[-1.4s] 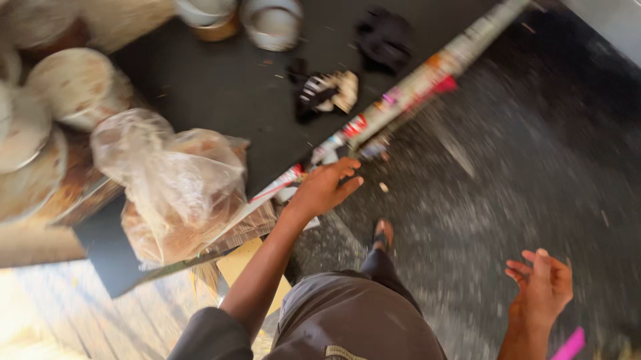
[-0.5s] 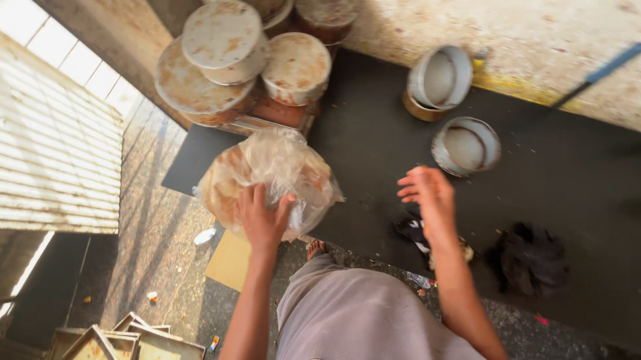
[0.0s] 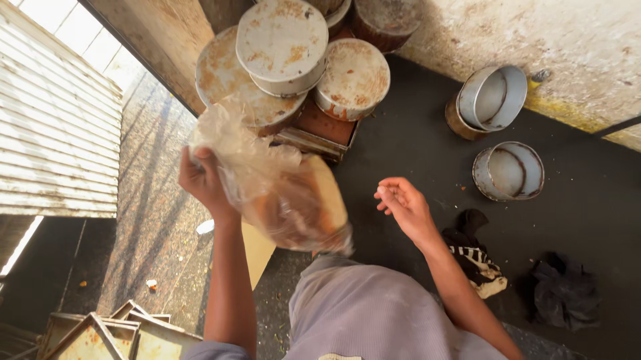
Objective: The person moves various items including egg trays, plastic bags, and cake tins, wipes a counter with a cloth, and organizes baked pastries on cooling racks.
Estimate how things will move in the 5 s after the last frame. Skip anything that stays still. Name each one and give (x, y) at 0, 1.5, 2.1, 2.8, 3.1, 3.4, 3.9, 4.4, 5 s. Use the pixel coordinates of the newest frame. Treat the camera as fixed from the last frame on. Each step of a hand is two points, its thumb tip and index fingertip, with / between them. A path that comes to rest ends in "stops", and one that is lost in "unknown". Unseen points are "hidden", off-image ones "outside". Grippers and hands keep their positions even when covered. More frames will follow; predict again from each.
clear plastic bag of cake pieces: (280, 190) (530, 199) (458, 218) stops
medium round tin of chocolate cake: (235, 88) (235, 88) (235, 88) (241, 86) (211, 124) (256, 171) (270, 185) stops
small round tin of yellow cake: (282, 44) (282, 44) (282, 44) (269, 41) (438, 128) (450, 153) (432, 142) (415, 133) (415, 133)
small round tin of chocolate cake: (352, 78) (352, 78) (352, 78) (352, 78) (352, 78) (352, 78) (352, 78) (337, 77) (450, 132)
left hand: (201, 152)/(210, 165) (511, 166)/(495, 167) (216, 82)/(205, 93) (212, 79)/(214, 93) (170, 131)/(148, 120) (284, 206)/(242, 165) (302, 201)/(288, 190) (287, 182)/(269, 168) (288, 178)/(270, 165)
right hand: (384, 192)/(380, 188) (541, 200)/(554, 186) (417, 128)/(440, 93) (309, 66)/(332, 50) (475, 136)/(461, 124) (466, 156)/(483, 163) (390, 129)/(404, 117) (352, 82)/(376, 66) (431, 128)/(444, 128)

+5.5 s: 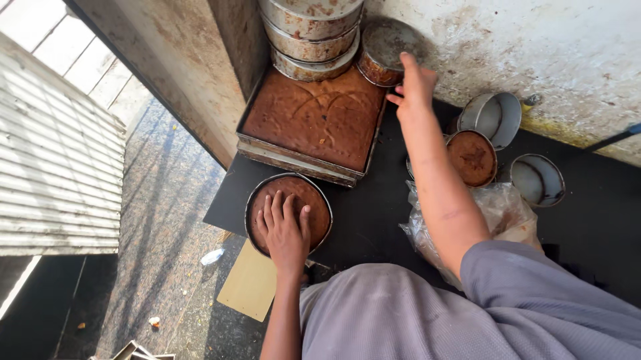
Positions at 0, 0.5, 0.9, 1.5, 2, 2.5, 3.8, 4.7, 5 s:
small dark round cake tin: (389, 52) (420, 52) (436, 101) (429, 108) stops
stacked pair of large round tins: (311, 20) (311, 20) (311, 20) (311, 20) outside outside (416, 221) (386, 219) (386, 219)
large round tin of chocolate cake: (314, 64) (314, 64) (314, 64) (314, 64) (314, 64) (314, 64) (314, 64) (314, 64) (307, 25)
left hand: (305, 205)/(288, 194) (308, 203)/(291, 191) (309, 203)/(293, 191) (307, 202)/(289, 191) (308, 203)/(288, 192) (285, 179)/(280, 177) (397, 216)/(354, 198) (300, 213)/(277, 203) (296, 210)/(275, 202)
right hand: (397, 53)/(402, 64) (433, 62)/(447, 59) (429, 121)/(444, 85) (353, 25)/(353, 50) outside outside (455, 205)/(438, 206) (337, 16)/(355, 11) outside/(353, 22)

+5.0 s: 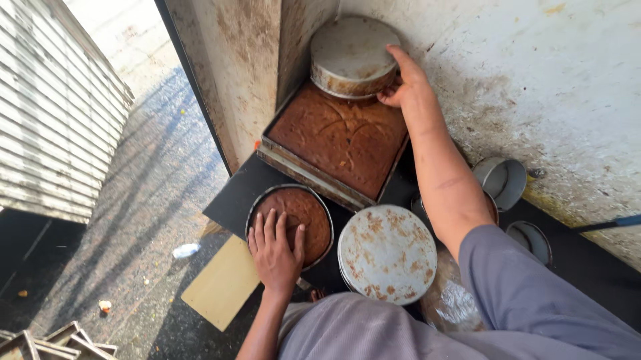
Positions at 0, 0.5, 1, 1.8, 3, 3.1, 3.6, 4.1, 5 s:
large round tin of chocolate cake: (355, 57) (388, 69) (606, 222) (564, 266) stops
rectangular pan of ring-marked cake: (339, 135) (339, 135) (339, 135) (339, 135) (373, 212) (369, 207) (377, 210) (448, 234) outside
left hand: (300, 227)/(281, 214) (301, 230)/(283, 216) (305, 229)/(288, 216) (254, 187)/(251, 182) (350, 209)/(304, 183) (349, 212)/(302, 184) (348, 211)/(302, 186) (426, 216)/(396, 160) (463, 244)/(460, 200)
right hand: (390, 42)/(390, 64) (410, 82)/(424, 69) (577, 238)/(627, 225) (317, 193)/(333, 172) (409, 299)/(420, 291) (422, 251)/(434, 245) (397, 198)/(436, 174) (523, 263)/(506, 251) outside

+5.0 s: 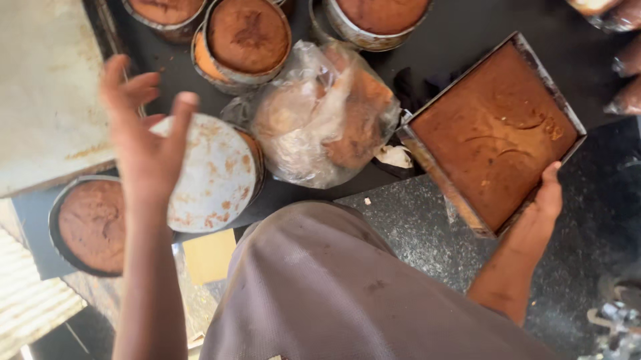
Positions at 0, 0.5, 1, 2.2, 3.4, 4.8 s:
rectangular pan of ring-marked cake: (493, 133) (392, 177) stops
rectangular pan of golden-brown cake: (50, 90) (50, 90) (50, 90) (16, 5) (74, 13) (79, 35)
rectangular pan of brown cake: (58, 183) (58, 183) (58, 183) outside outside outside
left hand: (192, 108)/(122, 69) outside outside outside outside outside

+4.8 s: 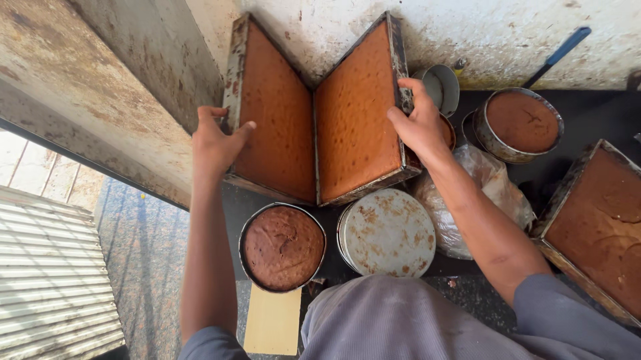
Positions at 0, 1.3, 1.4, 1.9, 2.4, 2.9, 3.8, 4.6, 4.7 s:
rectangular pan of golden-brown cake: (361, 112) (336, 110) (313, 106) (283, 117) (292, 123) (292, 134) (276, 142) (268, 137) (269, 134)
rectangular pan of brown cake: (272, 112) (293, 108) (283, 106) (217, 111) (219, 126) (224, 139) hidden hidden hidden
left hand: (251, 126)/(219, 112) (299, 100)/(270, 91) (290, 97)/(266, 92) (224, 115)/(202, 106) (226, 133)/(209, 133) (234, 134)/(218, 140) (234, 135)/(215, 137) (199, 171)/(218, 178) (196, 169)/(215, 177)
right hand: (391, 110)/(399, 82) (325, 104)/(341, 76) (339, 95)/(344, 79) (326, 141)/(329, 145) (343, 132)/(344, 136) (333, 116)/(339, 110) (313, 119)/(316, 116) (316, 125)/(315, 124) (316, 126)/(316, 124)

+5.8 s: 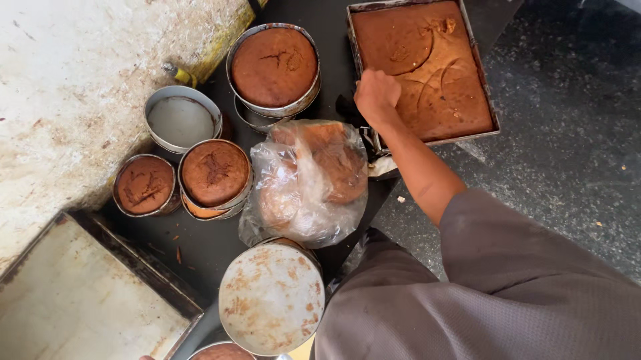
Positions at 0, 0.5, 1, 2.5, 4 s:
stacked pair of large round tins: (271, 297) (271, 297) (271, 297) (271, 297) (244, 315)
rectangular pan of ring-marked cake: (423, 72) (350, 129) (152, 284) outside outside

